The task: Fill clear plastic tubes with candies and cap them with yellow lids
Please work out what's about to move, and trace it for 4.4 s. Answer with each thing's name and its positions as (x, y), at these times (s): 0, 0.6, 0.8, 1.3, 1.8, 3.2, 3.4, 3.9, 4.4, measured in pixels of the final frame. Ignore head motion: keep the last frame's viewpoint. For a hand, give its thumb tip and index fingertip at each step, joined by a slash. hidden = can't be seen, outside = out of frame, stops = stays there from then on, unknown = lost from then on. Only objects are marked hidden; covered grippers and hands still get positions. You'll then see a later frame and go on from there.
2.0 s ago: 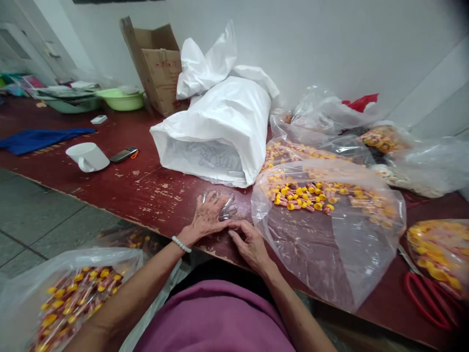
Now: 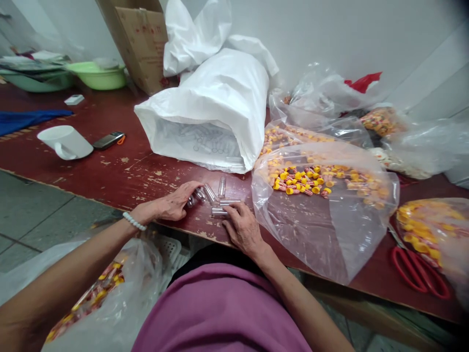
bunch of clear plastic tubes: (196, 198) (202, 198) (200, 203) (218, 209) (207, 203) (235, 224) (240, 222) (236, 214) (244, 223)
candy with yellow lid: hidden hidden hidden hidden hidden (248, 217) (250, 212) (244, 207) (254, 218)
left hand: (184, 206)/(205, 187) (194, 201)/(202, 199) (202, 207)/(204, 206) (223, 220)/(228, 203) (211, 202)/(218, 189) (244, 236)/(250, 223) (245, 230)/(254, 213) (247, 227)/(245, 211) (250, 235)/(256, 224)
right hand: (227, 220)/(223, 208) (230, 219)/(226, 212) (230, 220)/(226, 212) (223, 214)/(220, 202) (296, 193)/(290, 186) (246, 232)/(245, 221) (262, 220)/(258, 211) (278, 188)/(277, 184) (264, 205)/(262, 197)

